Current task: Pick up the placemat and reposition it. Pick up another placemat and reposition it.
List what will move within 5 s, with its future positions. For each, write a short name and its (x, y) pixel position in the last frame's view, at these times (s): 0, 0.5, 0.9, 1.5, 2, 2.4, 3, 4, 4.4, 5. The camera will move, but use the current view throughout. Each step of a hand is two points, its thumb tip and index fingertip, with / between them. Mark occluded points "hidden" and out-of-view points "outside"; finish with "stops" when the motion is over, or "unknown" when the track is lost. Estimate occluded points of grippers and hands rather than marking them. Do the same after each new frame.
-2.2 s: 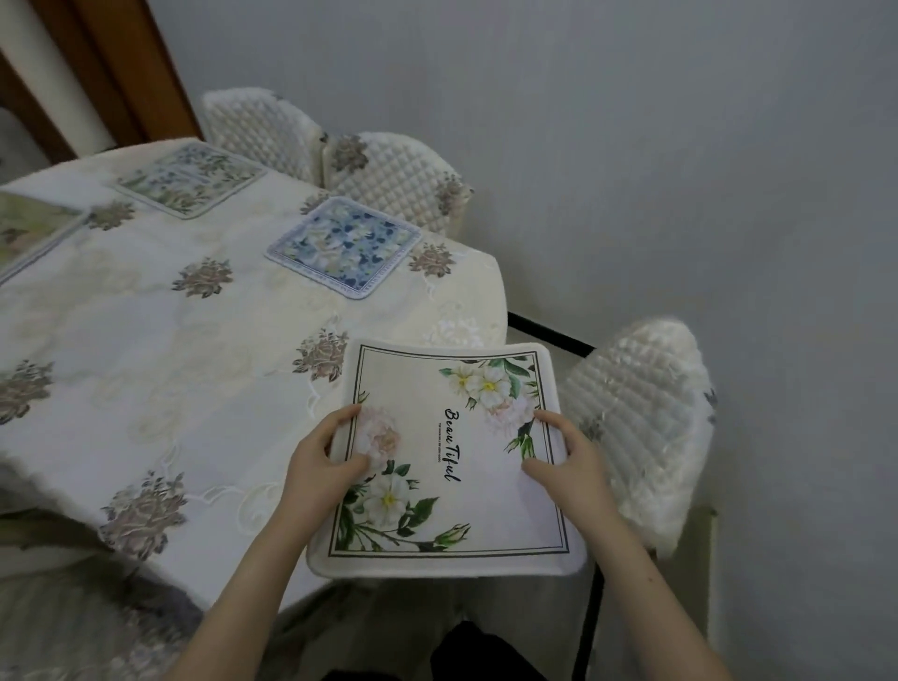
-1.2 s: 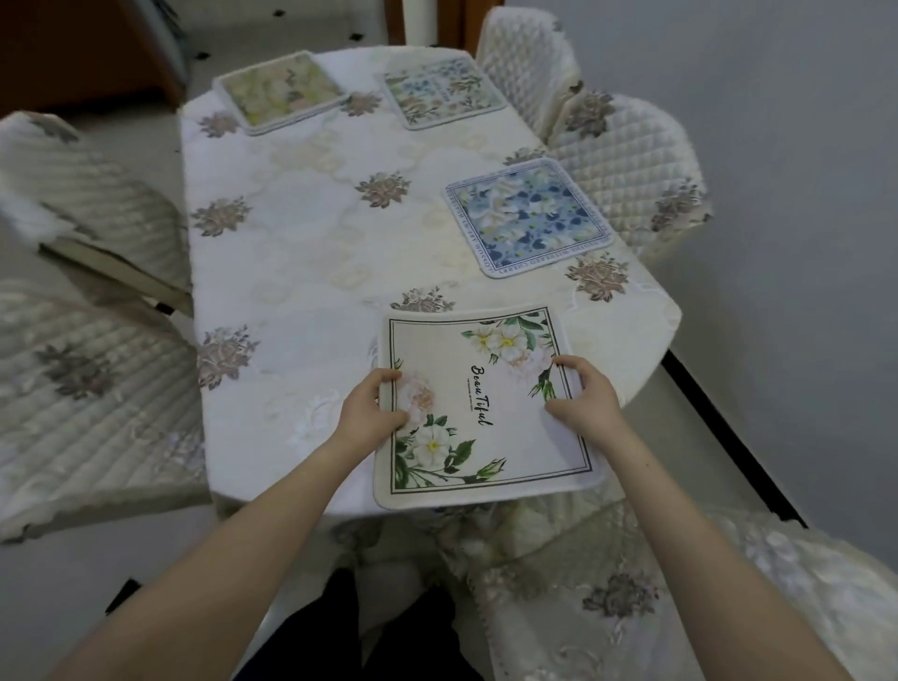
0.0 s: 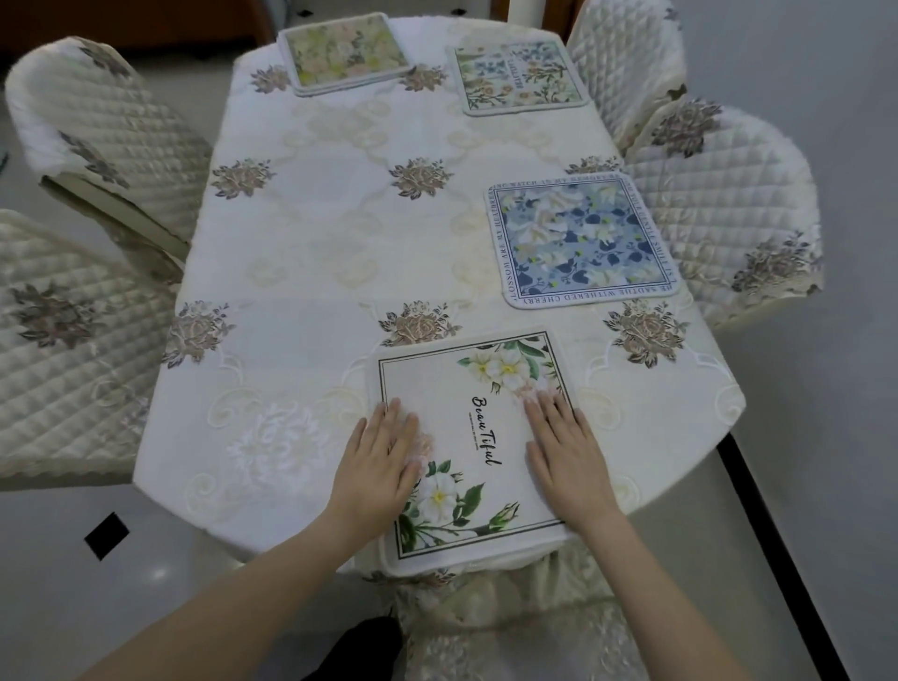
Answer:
left hand: (416, 456)/(408, 413) (431, 388)/(423, 348) (417, 387)/(403, 347) (412, 387)/(391, 348) (458, 488)/(449, 438) (397, 501)/(390, 446) (225, 460)/(246, 424) outside outside outside
right hand: (531, 441)/(531, 400) (429, 372)/(430, 333) (499, 352)/(504, 319) (528, 352)/(539, 318) (447, 478)/(454, 432) (532, 462)/(545, 417) (299, 435)/(319, 391) outside outside outside

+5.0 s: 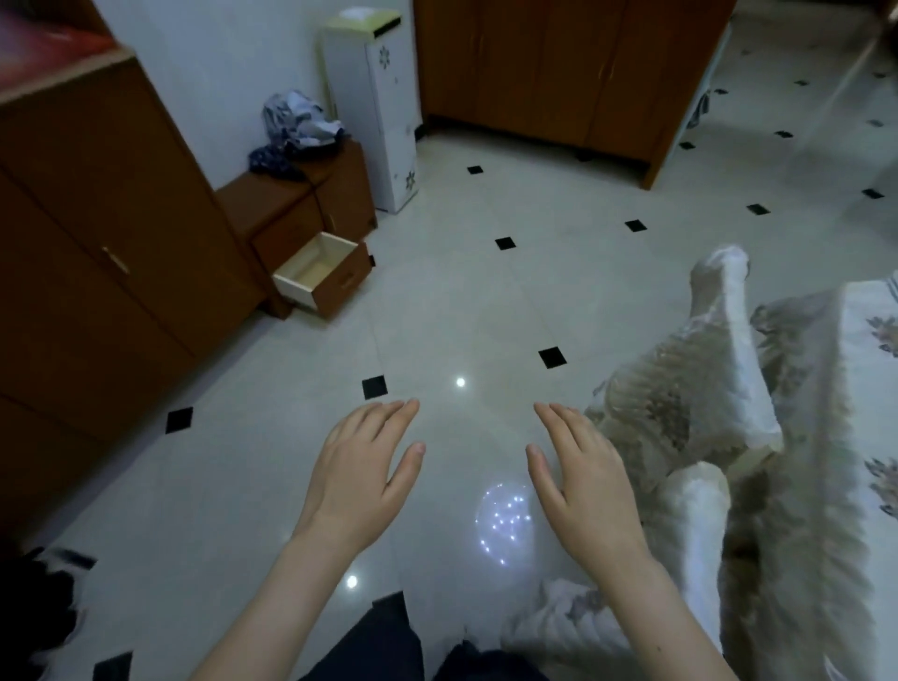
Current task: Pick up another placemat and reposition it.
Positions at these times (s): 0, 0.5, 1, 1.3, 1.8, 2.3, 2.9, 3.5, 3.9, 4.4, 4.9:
left hand: (416, 442)/(414, 409) (492, 269)/(497, 261) (578, 172)/(584, 178) (654, 130)/(658, 138) (710, 123)/(712, 135) (832, 102)/(840, 117) outside outside outside outside outside
right hand: (535, 447)/(540, 408) (562, 297)/(578, 279) (638, 206)/(657, 198) (694, 167)/(713, 160) (745, 146)/(767, 144) (843, 142)/(870, 145) outside outside outside outside outside

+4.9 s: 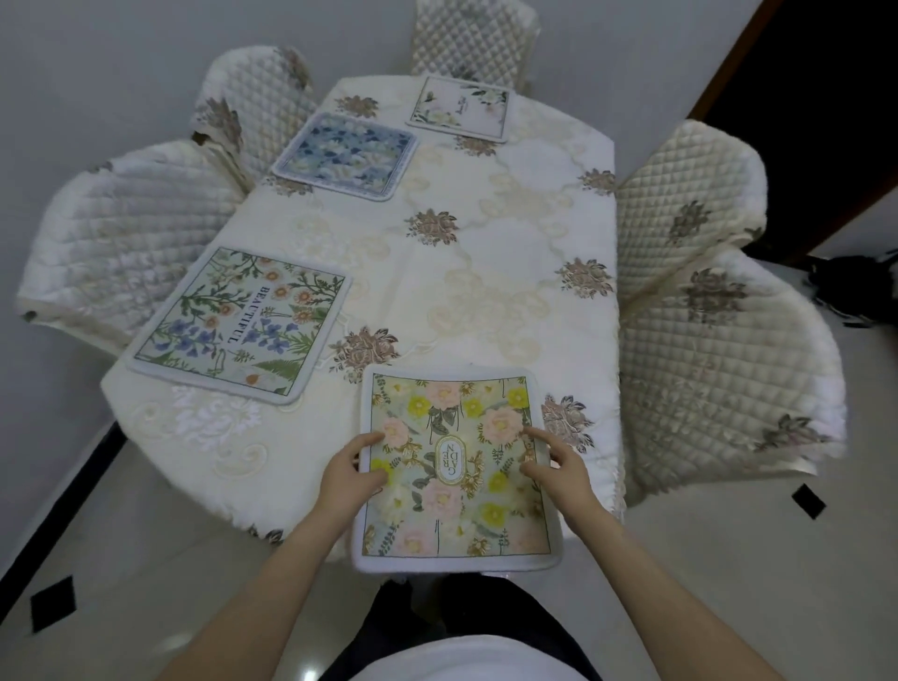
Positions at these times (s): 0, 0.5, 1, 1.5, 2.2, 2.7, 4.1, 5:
yellow-green floral placemat: (450, 462) (499, 448) (716, 475) outside outside outside (846, 130) (708, 109)
left hand: (380, 476)/(385, 436) (424, 434)/(435, 390) (618, 415)/(653, 361) outside outside outside (835, 134)/(819, 110) (723, 126)/(705, 117)
right hand: (524, 468)/(521, 432) (578, 478)/(586, 439) (862, 586)/outside outside outside outside (888, 117)/(885, 92) (715, 76)/(697, 64)

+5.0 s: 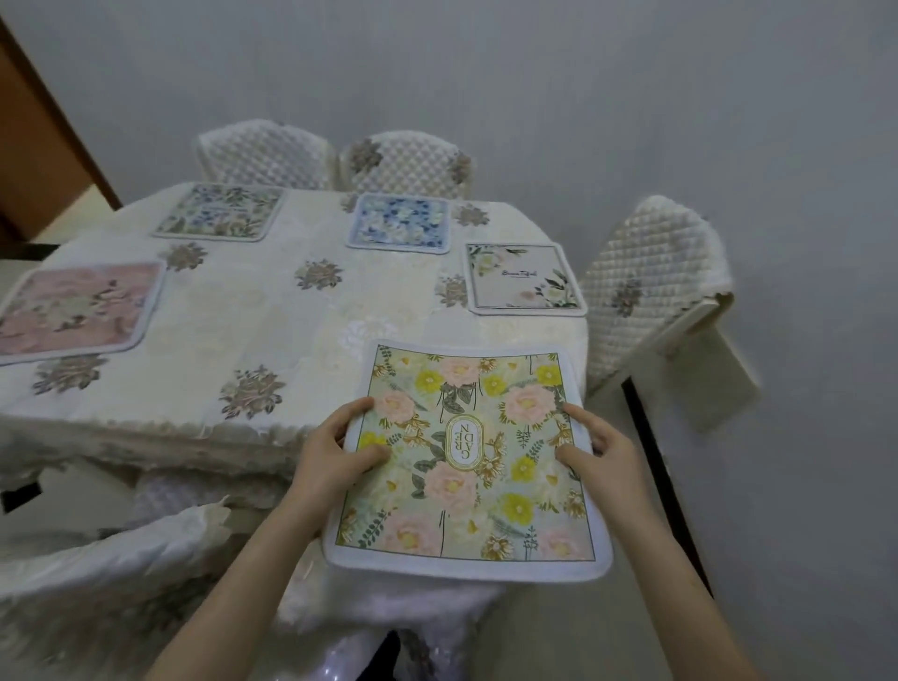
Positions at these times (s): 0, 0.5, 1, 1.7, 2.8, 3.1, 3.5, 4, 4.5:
yellow-green floral placemat: (464, 447) (432, 368) (420, 373) stops
left hand: (387, 446)/(375, 399) (368, 365)/(362, 328) (367, 372)/(362, 342) (370, 372)/(360, 355) (386, 340)/(378, 320) (392, 340)/(383, 320) (421, 387)/(412, 357) (379, 394)/(373, 371) (378, 373)/(378, 353)
right hand: (561, 454)/(562, 408) (495, 358)/(494, 329) (477, 360)/(475, 336) (471, 371)/(480, 351) (450, 342)/(456, 322) (448, 342)/(455, 322) (412, 380)/(417, 359) (448, 387)/(456, 363) (444, 365)/(446, 350)

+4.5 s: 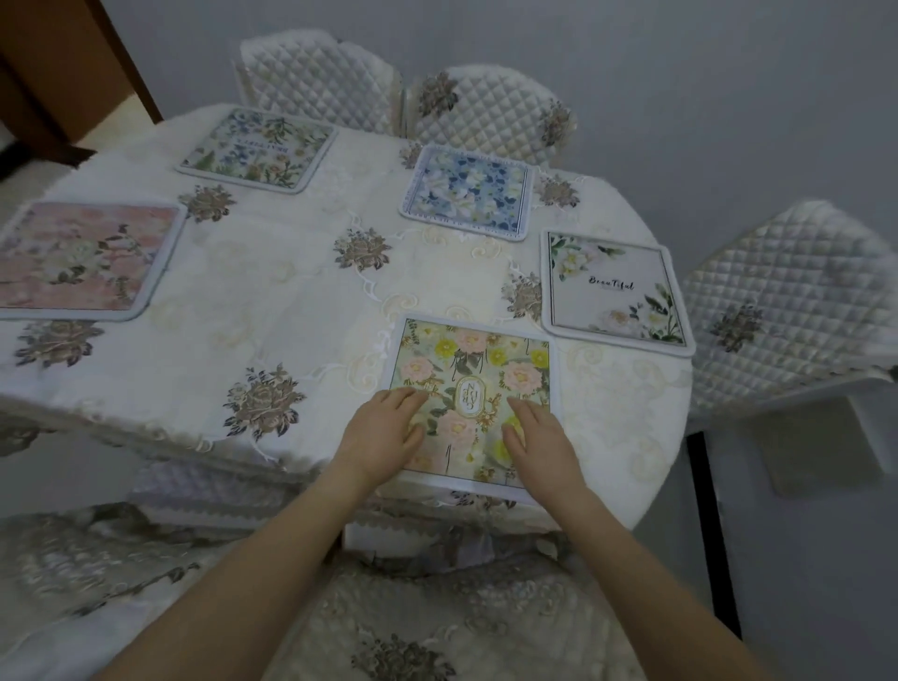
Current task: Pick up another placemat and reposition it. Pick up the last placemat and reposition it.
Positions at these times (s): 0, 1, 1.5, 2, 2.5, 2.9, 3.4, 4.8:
left hand: (420, 421)/(424, 389) outside unknown
right hand: (508, 423)/(512, 397) outside outside outside outside outside outside outside/(30, 235)

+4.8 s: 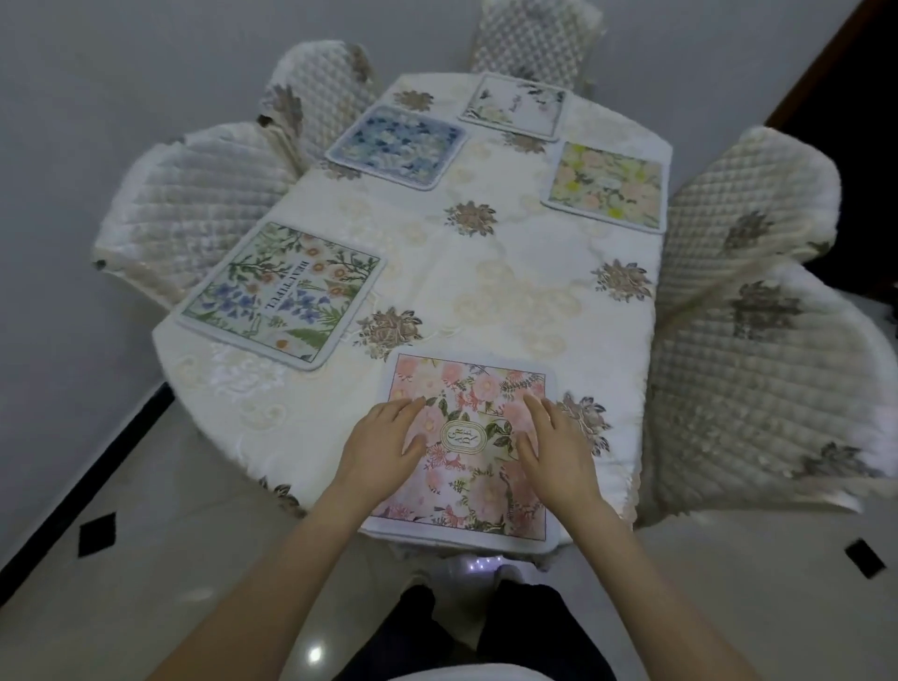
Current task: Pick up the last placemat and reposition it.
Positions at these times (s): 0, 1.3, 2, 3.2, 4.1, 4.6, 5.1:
pink floral placemat: (463, 438) (551, 370) (556, 364) stops
left hand: (422, 431)/(420, 394) (482, 366)/(497, 330) (500, 355)/(500, 324) (520, 310)/(518, 286) (532, 379)/(530, 350) (510, 369)/(504, 345) (578, 349)/(573, 327)
right hand: (522, 430)/(528, 393) (621, 392)/(633, 362) (606, 380)/(617, 355) (600, 333)/(613, 314) (573, 386)/(580, 359) (593, 392)/(600, 364) (651, 398)/(662, 374)

